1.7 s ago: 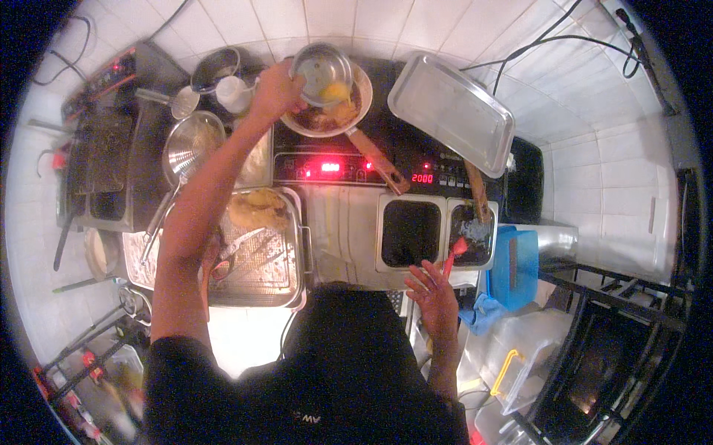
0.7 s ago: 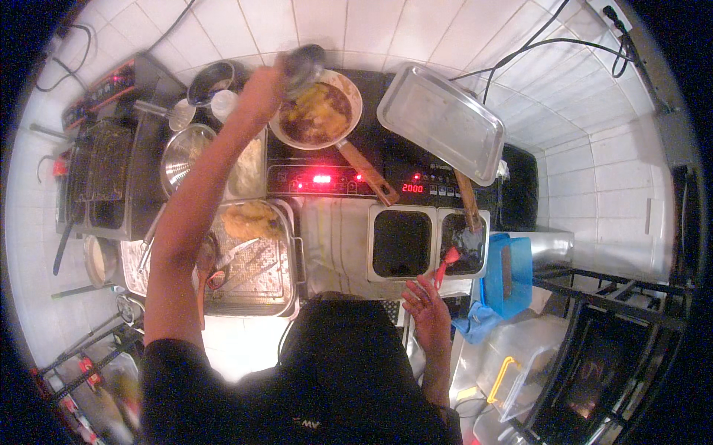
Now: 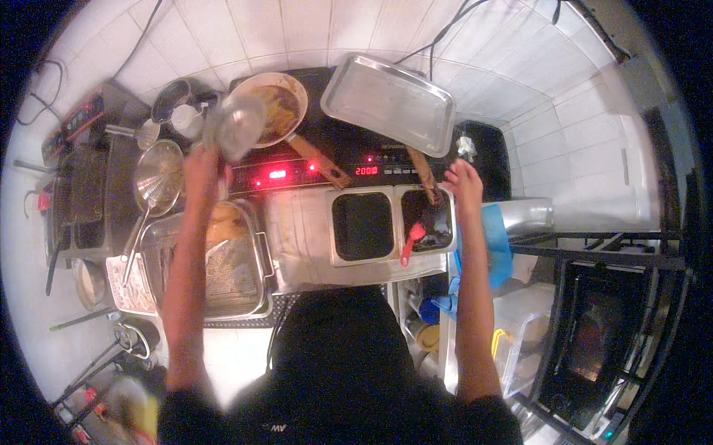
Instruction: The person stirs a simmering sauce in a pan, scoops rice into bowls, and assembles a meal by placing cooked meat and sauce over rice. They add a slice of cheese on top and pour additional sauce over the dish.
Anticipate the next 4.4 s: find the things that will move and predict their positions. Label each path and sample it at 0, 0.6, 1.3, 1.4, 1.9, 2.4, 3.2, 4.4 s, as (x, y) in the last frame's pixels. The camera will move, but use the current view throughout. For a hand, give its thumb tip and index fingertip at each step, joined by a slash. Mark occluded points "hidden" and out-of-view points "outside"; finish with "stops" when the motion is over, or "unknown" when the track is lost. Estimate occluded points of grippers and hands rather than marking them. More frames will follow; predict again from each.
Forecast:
small steel bowl: (235, 127) (297, 250) (301, 244) (301, 244) (301, 244) (301, 244) (301, 244) hidden
rectangular metal tray: (388, 105) (375, 100) (270, 114) (273, 116) (280, 116) stops
wooden-handled pan of meat in brown sauce: hidden hidden (393, 103) (393, 103) (393, 103) (393, 103) (386, 124) (437, 212)
left hand: (220, 147)/(224, 159) (292, 267)/(294, 265) (285, 281)/(276, 268) (284, 289)/(278, 281) (307, 255)/(300, 242) (322, 265)/(316, 253) (304, 283)/(299, 270) (527, 344)/(537, 331)
right hand: (456, 163)/(452, 161) (421, 153)/(416, 161) (317, 149)/(314, 159) (327, 152)/(327, 160) (445, 178)/(430, 161) (444, 183)/(434, 163) (407, 195)/(416, 183) (439, 306)/(440, 307)

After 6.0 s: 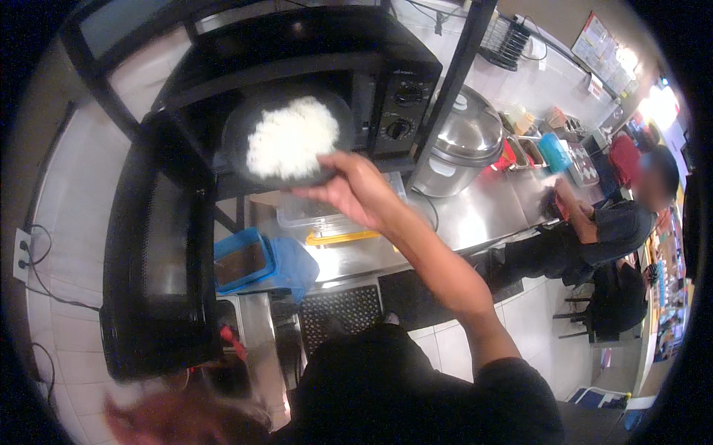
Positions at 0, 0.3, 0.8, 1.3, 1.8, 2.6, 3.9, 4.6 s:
black bowl of rice: (290, 137) (401, 202) (364, 210) (301, 218) (483, 242) (499, 219) (521, 200) (521, 200)
black bowl of rice: hidden hidden hidden hidden hidden hidden (507, 201) (483, 210)
black microwave door: (159, 250) (159, 250) (159, 250) (159, 250) (159, 250) (159, 250) (159, 250) (260, 185)
left hand: (137, 397)/(122, 375) (287, 271)/(287, 259) (296, 230)/(288, 216) (220, 239)/(229, 222) (399, 132)/(383, 147) (221, 116)/(219, 107) (472, 252)/(460, 245) (264, 168)/(235, 118)
right hand: (321, 154)/(304, 151) (424, 235)/(408, 229) (377, 217)/(364, 219) (335, 220)/(322, 223) (501, 253)/(479, 251) (508, 235)/(493, 230) (517, 240)/(500, 239) (487, 243)/(473, 244)

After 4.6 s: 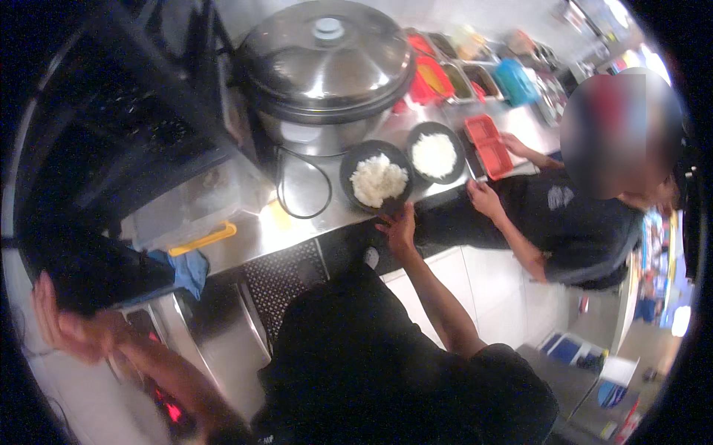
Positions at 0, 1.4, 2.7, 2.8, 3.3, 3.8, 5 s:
black microwave door: (95, 261) (94, 181) hidden hidden hidden hidden hidden
white plastic rice paddle: hidden hidden (406, 107) (382, 144) (373, 199) (367, 202) (363, 196)
left hand: (61, 311)/(44, 276) (201, 156)/(178, 154) (405, 139)/(402, 133) (376, 178)/(370, 167) (368, 212)/(359, 203) (360, 212)/(352, 207) (357, 209)/(351, 203)
right hand: (410, 202)/(398, 199) (407, 107)/(414, 98) (426, 194)/(422, 193) (411, 215)/(405, 215) (388, 217)/(380, 212) (382, 219)/(376, 218) (384, 217)/(378, 218)

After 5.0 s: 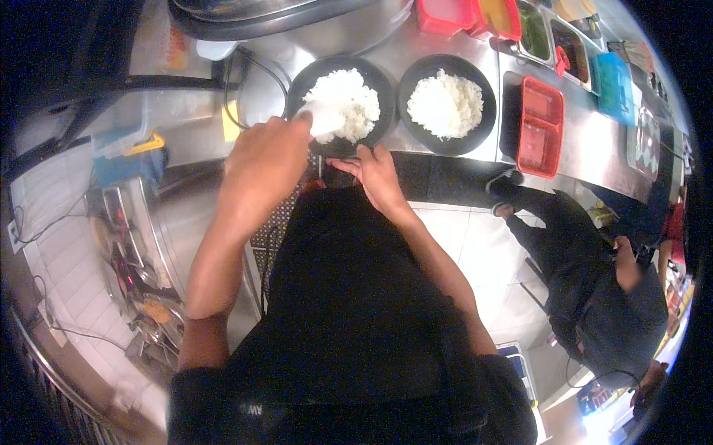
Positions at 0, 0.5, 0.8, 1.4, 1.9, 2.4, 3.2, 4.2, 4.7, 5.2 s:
black bowl of rice: (446, 105) (446, 105) (446, 105) (455, 106) (453, 103) (449, 98) (464, 95) stops
white plastic rice paddle: (321, 119) (322, 121) (306, 116) (445, 121) (456, 108) (453, 122) outside hidden hidden hidden
left hand: (302, 136)/(304, 122) (303, 148)/(298, 137) (278, 147)/(282, 120) (428, 124)/(420, 125) (435, 112)/(428, 109) (434, 139)/(433, 122) (470, 36)/(454, 23) (187, 309)/(184, 307) (184, 323)/(180, 322) (199, 319)/(193, 318)
right hand: (356, 151)/(352, 147) (354, 149)/(351, 141) (371, 165)/(367, 146) (452, 145)/(452, 124) (448, 144)/(448, 126) (434, 141)/(434, 126) (446, 145)/(443, 137) (129, 224)/(128, 224) (126, 220)/(117, 210) (124, 210)/(130, 201)

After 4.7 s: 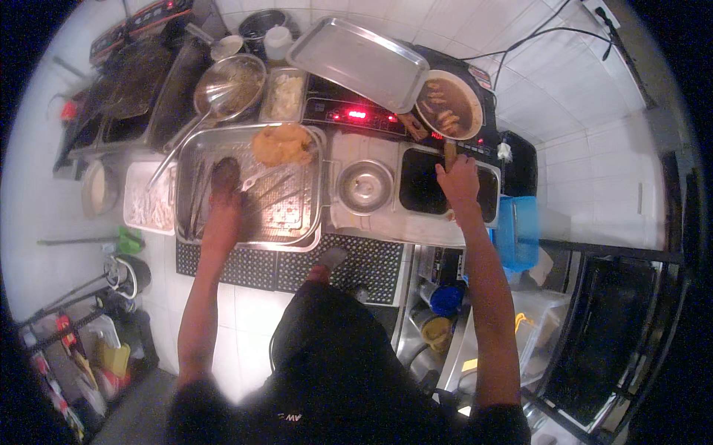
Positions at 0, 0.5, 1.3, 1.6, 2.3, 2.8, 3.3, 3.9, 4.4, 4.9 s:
wooden-handled pan of meat in brown sauce: (448, 106) (452, 105) (504, 146) (536, 230) (476, 399) (443, 440) outside outside outside outside
metal tongs: (267, 189) (267, 189) (303, 163) (435, 166) (486, 338) (469, 404) (479, 402) (480, 399) (443, 441) (464, 432)
left hand: (242, 200)/(240, 185) (242, 220)/(242, 203) (272, 183)/(279, 164) (392, 163)/(416, 148) (490, 344)/(498, 343) (474, 412)/(480, 412) (487, 404)/(488, 405) (486, 405)/(490, 406) (456, 442)/(458, 444) (472, 437)/(474, 439)
right hand: (437, 167)/(456, 161) (446, 165)/(447, 174) (465, 205)/(459, 218) (460, 273)/(453, 289) (400, 402)/(389, 403) (383, 433)/(372, 431) (382, 444)/(372, 444) outside outside outside

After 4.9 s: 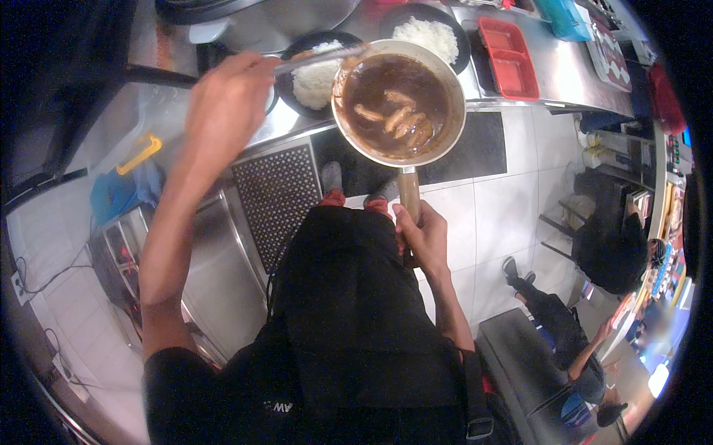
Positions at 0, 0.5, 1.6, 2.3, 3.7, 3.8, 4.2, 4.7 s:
metal tongs: (315, 60) (273, 65) (330, 91) (341, 100) (289, 76) (340, 75) (382, 101) (371, 98)
left hand: (261, 82)/(275, 61) (242, 87)/(247, 70) (265, 107)/(287, 84) (277, 125)/(294, 98) (240, 114)/(249, 84) (269, 106)/(284, 75) (340, 134)/(338, 114) (319, 127)/(326, 106)
right hand: (397, 206)/(401, 220) (393, 208)/(398, 222) (387, 209)/(390, 223) (397, 217)/(400, 230) (389, 207)/(392, 226) (389, 208)/(391, 225) (387, 206)/(386, 220) (384, 207)/(388, 220)

